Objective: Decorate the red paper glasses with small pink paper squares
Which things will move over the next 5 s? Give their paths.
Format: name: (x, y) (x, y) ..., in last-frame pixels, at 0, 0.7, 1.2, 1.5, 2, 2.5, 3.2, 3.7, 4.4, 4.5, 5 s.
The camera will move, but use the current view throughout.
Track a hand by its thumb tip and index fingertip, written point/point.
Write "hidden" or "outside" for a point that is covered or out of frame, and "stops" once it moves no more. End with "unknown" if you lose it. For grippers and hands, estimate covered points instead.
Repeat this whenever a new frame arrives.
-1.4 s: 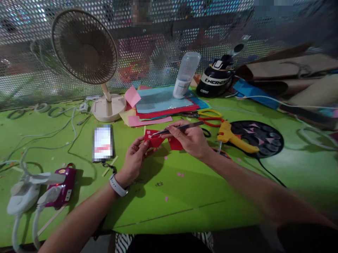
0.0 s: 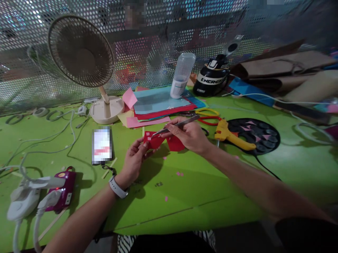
red paper glasses: (162, 140) (162, 139) (163, 139) (163, 140) (163, 139) (162, 139) (153, 129) (151, 130) (156, 132) (159, 132) (167, 141)
metal tweezers: (176, 126) (176, 126) (176, 127) (177, 126) (178, 125) (176, 126) (197, 122) (184, 124) stops
left hand: (149, 143)/(148, 139) (148, 143)/(147, 139) (149, 143)/(148, 140) (149, 143)/(148, 139) (149, 143)/(148, 139) (148, 143)/(147, 139) (136, 137)/(133, 134) (131, 137)/(132, 134) (136, 136)/(134, 135) (139, 138)/(137, 136) (143, 139)/(144, 137)
right hand: (165, 127)/(166, 128) (167, 128)/(167, 128) (165, 128)/(167, 128) (166, 128)/(168, 128) (168, 126)/(169, 127) (167, 126)/(168, 127) (188, 124)/(185, 122) (189, 132)/(178, 132) (196, 130)/(187, 128) (190, 132)/(179, 129) (177, 142)/(171, 129)

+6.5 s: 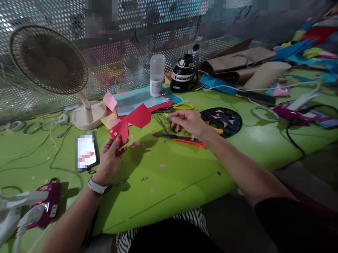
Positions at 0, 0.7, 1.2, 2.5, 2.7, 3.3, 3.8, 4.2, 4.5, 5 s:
red paper glasses: (129, 122) (128, 122) (130, 124) (127, 124) (127, 125) (128, 125) (128, 125) (127, 125) (134, 129) (135, 130)
metal tweezers: (162, 124) (160, 123) (166, 119) (150, 129) (148, 135) (148, 133) (148, 133) (149, 139) (147, 145) (148, 144)
left hand: (121, 138)/(118, 137) (121, 137)/(117, 138) (122, 139)/(119, 138) (121, 138)/(119, 138) (121, 138)/(119, 138) (121, 138)/(119, 137) (121, 138)/(120, 138) (123, 139)/(122, 138) (128, 142)/(127, 141) (128, 142)/(127, 142)
right hand: (168, 118)/(169, 119) (166, 126)/(162, 131) (168, 116)/(167, 118) (144, 135)/(142, 133) (141, 140)/(138, 136) (141, 138)/(139, 136) (142, 135)/(140, 135) (140, 141)/(136, 140) (139, 147)/(133, 143) (139, 146)/(134, 142)

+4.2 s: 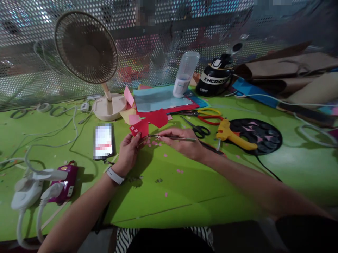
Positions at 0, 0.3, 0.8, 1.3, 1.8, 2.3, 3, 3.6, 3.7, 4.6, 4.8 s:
red paper glasses: (148, 120) (156, 125) (156, 126) (156, 123) (157, 124) (157, 125) (157, 123) (158, 125) (159, 127) (166, 128) (166, 128)
metal tweezers: (172, 138) (169, 144) (170, 143) (187, 147) (189, 145) (190, 150) (182, 147) stops
yellow hot glue gun: (231, 136) (231, 136) (231, 136) (231, 136) (231, 136) (231, 136) (229, 131) (246, 110) (239, 114) (180, 145) (180, 146)
left hand: (142, 133)/(140, 133) (148, 137)/(146, 137) (147, 138)/(146, 137) (148, 136)/(146, 134) (148, 136)/(147, 135) (149, 138)/(148, 135) (148, 136)/(146, 134) (149, 138)/(149, 136) (149, 138)/(149, 137) (152, 140)/(154, 137) (152, 140)/(154, 137)
right hand: (160, 139)/(156, 137) (159, 144)/(153, 140) (159, 143)/(154, 138) (182, 147)/(174, 145) (180, 145)/(174, 139) (182, 150)/(175, 148) (227, 138)/(228, 131) (233, 121)/(239, 118) unknown

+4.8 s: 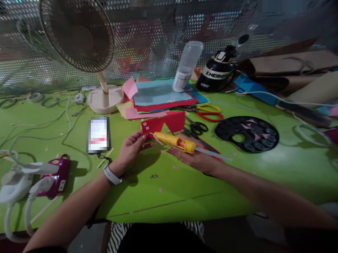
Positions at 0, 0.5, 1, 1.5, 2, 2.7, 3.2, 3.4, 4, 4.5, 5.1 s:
red paper glasses: (163, 123) (164, 123) (164, 123) (163, 123) (164, 123) (155, 117) (151, 114) (151, 115) (146, 112) stops
metal tweezers: (179, 143) (179, 143) (179, 143) (179, 143) (179, 143) (179, 143) (179, 143) (179, 143) (188, 128) (180, 130) (180, 135)
yellow hot glue gun: (177, 142) (177, 142) (177, 142) (177, 142) (177, 143) (211, 134) (237, 131) (241, 133) stops
left hand: (148, 136)/(151, 133) (147, 136)/(149, 133) (147, 136)/(150, 133) (148, 135)/(146, 132) (149, 135)/(145, 132) (142, 131)/(139, 129) (138, 129)/(135, 127) (138, 129)/(134, 128) (134, 127)/(130, 126) stops
right hand: (167, 149)/(173, 149) (167, 149)/(171, 149) (167, 149)/(172, 149) (167, 150)/(173, 148) (166, 151)/(174, 149) (197, 142)/(206, 135) (239, 138)/(239, 127) (214, 136)/(216, 135) (198, 127)/(197, 128) (176, 129)/(175, 134) (170, 137)/(167, 138)

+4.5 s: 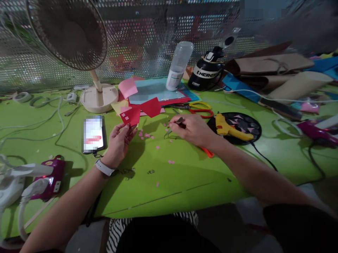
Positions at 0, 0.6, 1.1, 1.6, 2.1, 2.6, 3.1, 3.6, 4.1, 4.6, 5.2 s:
red paper glasses: (140, 110) (142, 112) (143, 112) (144, 112) (145, 112) (145, 112) (145, 112) (145, 112) (146, 113) (146, 116) (146, 116)
metal tweezers: (174, 126) (174, 130) (173, 132) (172, 133) (173, 134) (174, 135) (174, 133) (174, 133) (169, 139) (168, 137) (170, 135)
right hand: (170, 126)/(170, 130) (165, 133)/(162, 135) (165, 135)/(162, 136) (165, 136)/(161, 136) (164, 136)/(160, 138) (165, 137)/(159, 137) (165, 136)/(159, 134) (165, 135)/(160, 134) (163, 141)/(155, 138) (161, 140)/(155, 138) (163, 138)/(157, 137)

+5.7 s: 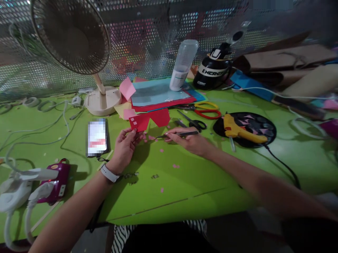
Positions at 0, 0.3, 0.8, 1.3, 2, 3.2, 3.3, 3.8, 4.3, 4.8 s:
red paper glasses: (149, 117) (150, 118) (150, 118) (151, 119) (151, 119) (165, 128) stops
metal tweezers: (177, 134) (177, 129) (182, 138) (178, 140) (177, 140) (181, 129) (181, 129) (183, 129) stops
left hand: (137, 130)/(133, 130) (137, 130)/(133, 130) (137, 130)/(133, 130) (137, 130)/(133, 130) (137, 130)/(134, 130) (151, 138)/(146, 137) stops
right hand: (168, 136)/(166, 138) (168, 129)/(167, 132) (174, 144)/(167, 138) (173, 146)/(164, 139) (171, 145)/(164, 141) (174, 127)/(171, 129) (174, 127)/(171, 130) (174, 128)/(172, 130) (174, 132)/(172, 131) (174, 132)/(172, 132)

